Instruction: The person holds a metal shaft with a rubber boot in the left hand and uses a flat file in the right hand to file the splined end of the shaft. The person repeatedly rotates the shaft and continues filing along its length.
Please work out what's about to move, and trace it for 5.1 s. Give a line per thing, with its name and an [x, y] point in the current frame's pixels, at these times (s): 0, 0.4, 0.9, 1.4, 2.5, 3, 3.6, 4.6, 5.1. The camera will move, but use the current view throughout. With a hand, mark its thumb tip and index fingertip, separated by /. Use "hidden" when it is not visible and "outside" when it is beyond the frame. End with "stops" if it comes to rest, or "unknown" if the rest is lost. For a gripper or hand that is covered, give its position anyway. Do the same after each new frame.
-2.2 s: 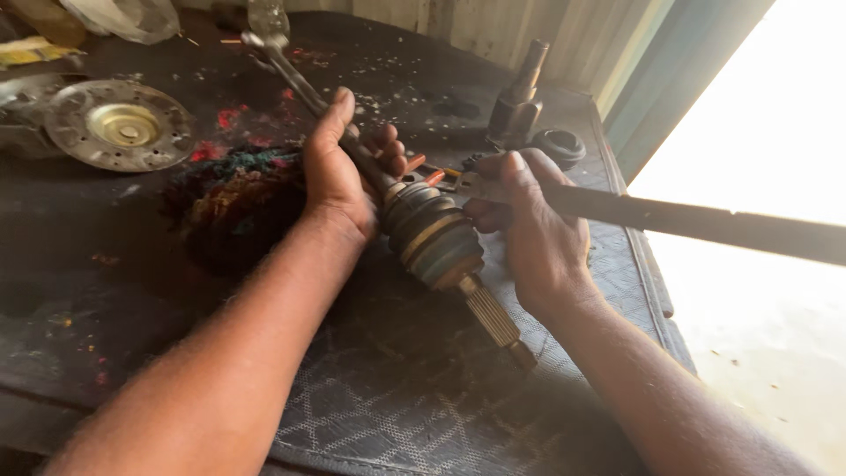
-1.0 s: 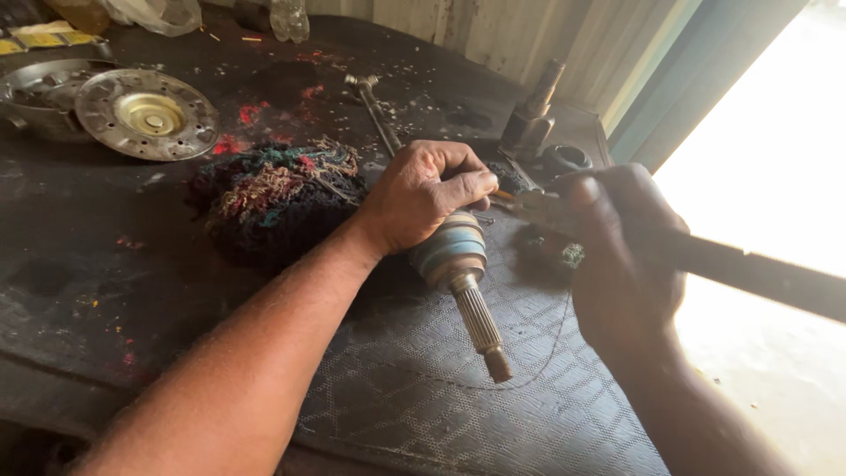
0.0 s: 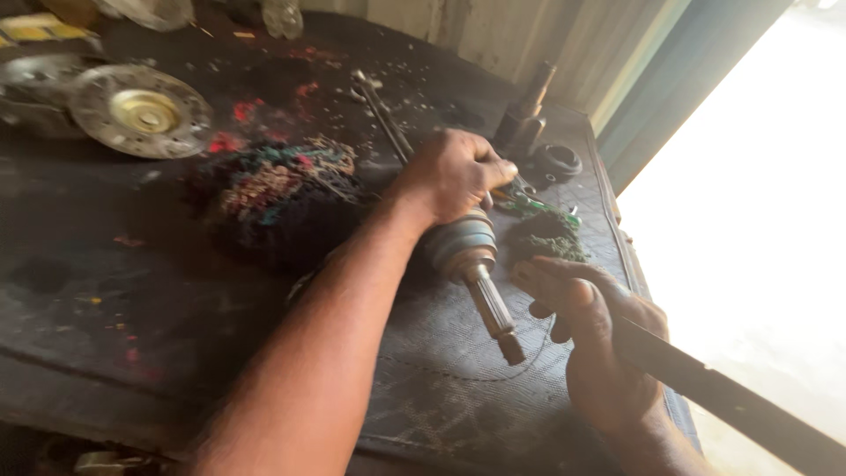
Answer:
long flat metal file blade: [694, 381] [669, 396] [668, 402] [670, 403] [659, 423] [663, 417] [666, 405] [659, 427] [647, 416]
right hand: [583, 277]/[541, 262] [604, 313]/[584, 347] [569, 321]/[577, 357] [567, 322]/[576, 356] [557, 330]/[556, 347] [554, 334]/[547, 333] [546, 331]/[545, 330] [563, 341]/[569, 378] [534, 334]/[535, 333]

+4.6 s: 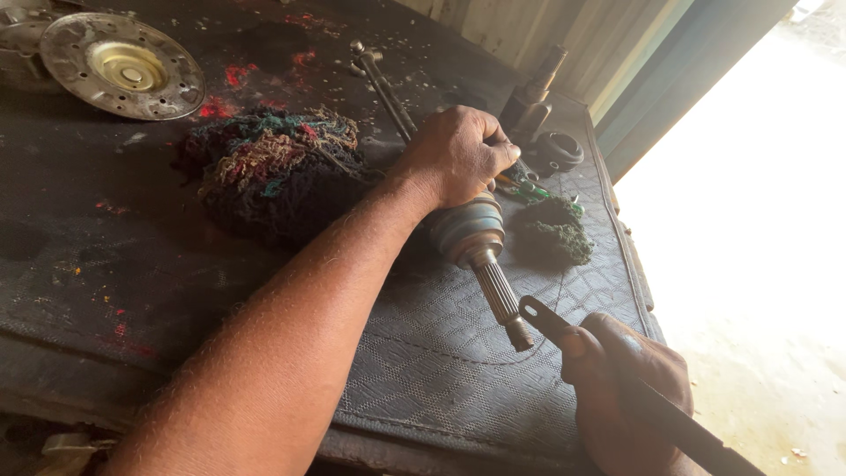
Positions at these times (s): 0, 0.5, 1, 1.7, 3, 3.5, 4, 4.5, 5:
long flat metal file blade: [661, 411] [649, 401] [657, 409] [654, 392] [685, 431] [660, 415] [654, 408] [668, 410] [674, 388]
right hand: [569, 327]/[570, 363] [539, 319]/[538, 318] [549, 321]/[551, 333] [534, 300]/[552, 325] [613, 323]/[607, 340] [572, 327]/[580, 369] [550, 316]/[560, 340] [551, 320]/[544, 321] [533, 290]/[550, 316]

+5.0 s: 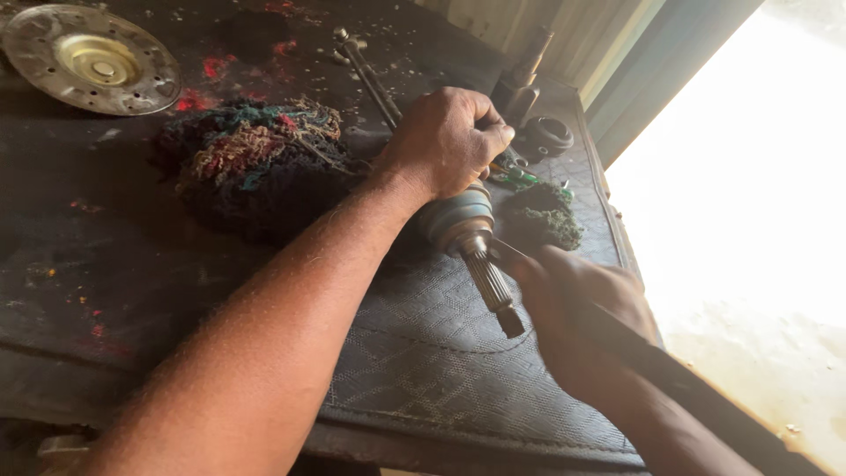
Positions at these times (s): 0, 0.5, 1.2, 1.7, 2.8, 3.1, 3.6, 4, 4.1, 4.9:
metal axle shaft with rubber boot: [457, 210] [457, 210] [454, 211] [447, 211] [449, 179] [453, 175] [436, 172] stops
long flat metal file blade: [664, 370] [650, 363] [643, 374] [676, 375] [672, 255] [662, 260] [651, 275] [647, 280] [651, 281] [641, 268]
left hand: [509, 127]/[500, 138] [507, 128]/[498, 139] [505, 129]/[496, 140] [502, 134]/[490, 134] [473, 123]/[463, 133] [480, 126]/[474, 132] [463, 98]/[463, 118] stops
right hand: [523, 277]/[541, 302] [511, 260]/[532, 292] [507, 262]/[518, 292] [488, 256]/[496, 284] [548, 186]/[521, 191] [551, 204]/[517, 206] [535, 226]/[533, 242] [533, 239]/[524, 240] [534, 241]/[521, 241] [511, 226]/[491, 225]

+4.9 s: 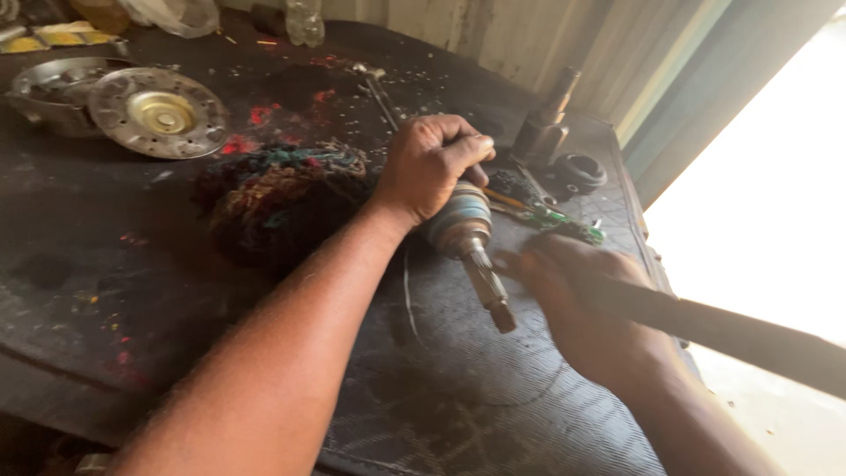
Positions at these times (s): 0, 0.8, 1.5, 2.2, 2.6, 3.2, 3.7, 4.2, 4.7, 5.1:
long flat metal file blade: [681, 317] [692, 325] [679, 354] [681, 325] [689, 331] [695, 328] [689, 359] [690, 326] [687, 321] [688, 337]
right hand: [533, 267]/[514, 265] [561, 280]/[549, 274] [509, 259]/[521, 273] [534, 268]/[517, 263] [513, 271]/[500, 256] [552, 273]/[542, 264] [510, 249]/[512, 264] [530, 266]/[516, 265] [537, 264]/[519, 254] [539, 274]/[527, 277]

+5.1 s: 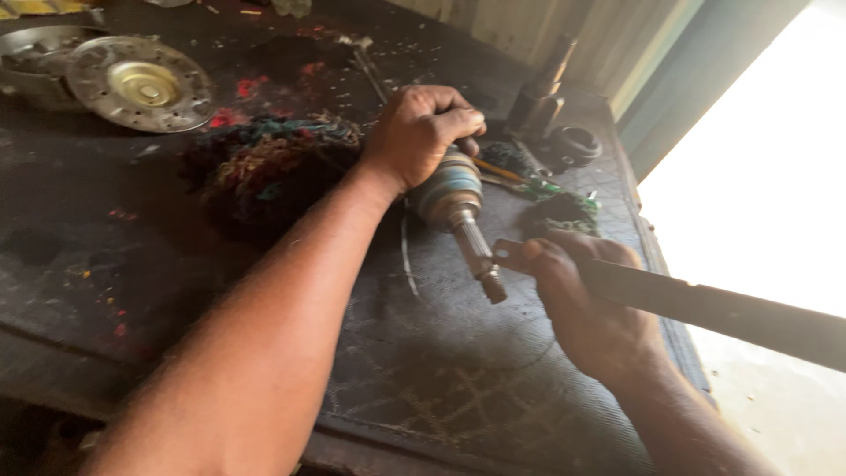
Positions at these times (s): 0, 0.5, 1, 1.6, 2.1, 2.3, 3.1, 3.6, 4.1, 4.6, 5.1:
long flat metal file blade: [681, 300] [678, 305] [679, 292] [691, 297] [684, 304] [682, 298] [680, 298] [681, 298] [680, 299] [689, 308] [687, 322]
right hand: [536, 242]/[523, 247] [511, 239]/[500, 233] [524, 225]/[512, 239] [515, 213]/[503, 226] [507, 214]/[501, 227] [508, 213]/[495, 224] [512, 213]/[504, 234] [511, 215]/[504, 236] [515, 222]/[509, 236] [508, 210]/[499, 237] [502, 210]/[495, 235]

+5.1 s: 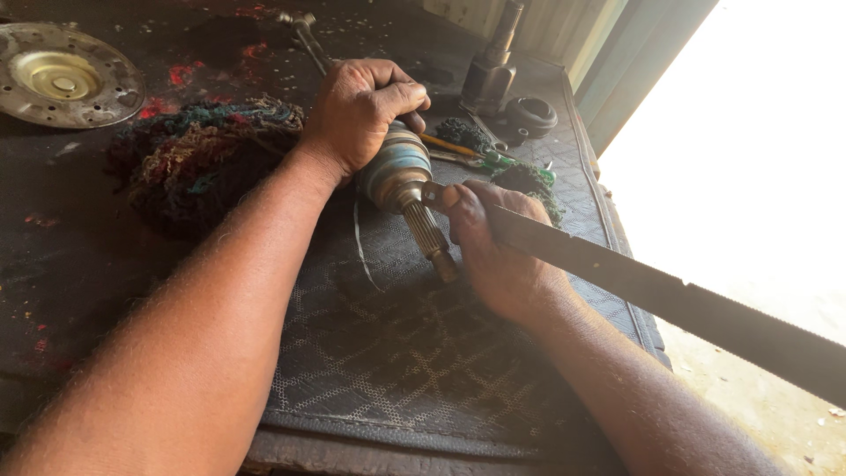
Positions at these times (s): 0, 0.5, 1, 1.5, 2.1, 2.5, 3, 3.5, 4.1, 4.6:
long flat metal file blade: [641, 283] [646, 239] [649, 253] [643, 258] [647, 249] [643, 260] [656, 270] [662, 259] [644, 256] [640, 287]
right hand: [452, 185]/[452, 212] [493, 177]/[461, 190] [496, 212]/[498, 257] [495, 217]/[493, 217] [489, 207]/[469, 215] [465, 196]/[458, 213] [464, 191]/[454, 206] [467, 188]/[462, 202] [474, 191]/[467, 213] [462, 195]/[448, 213]

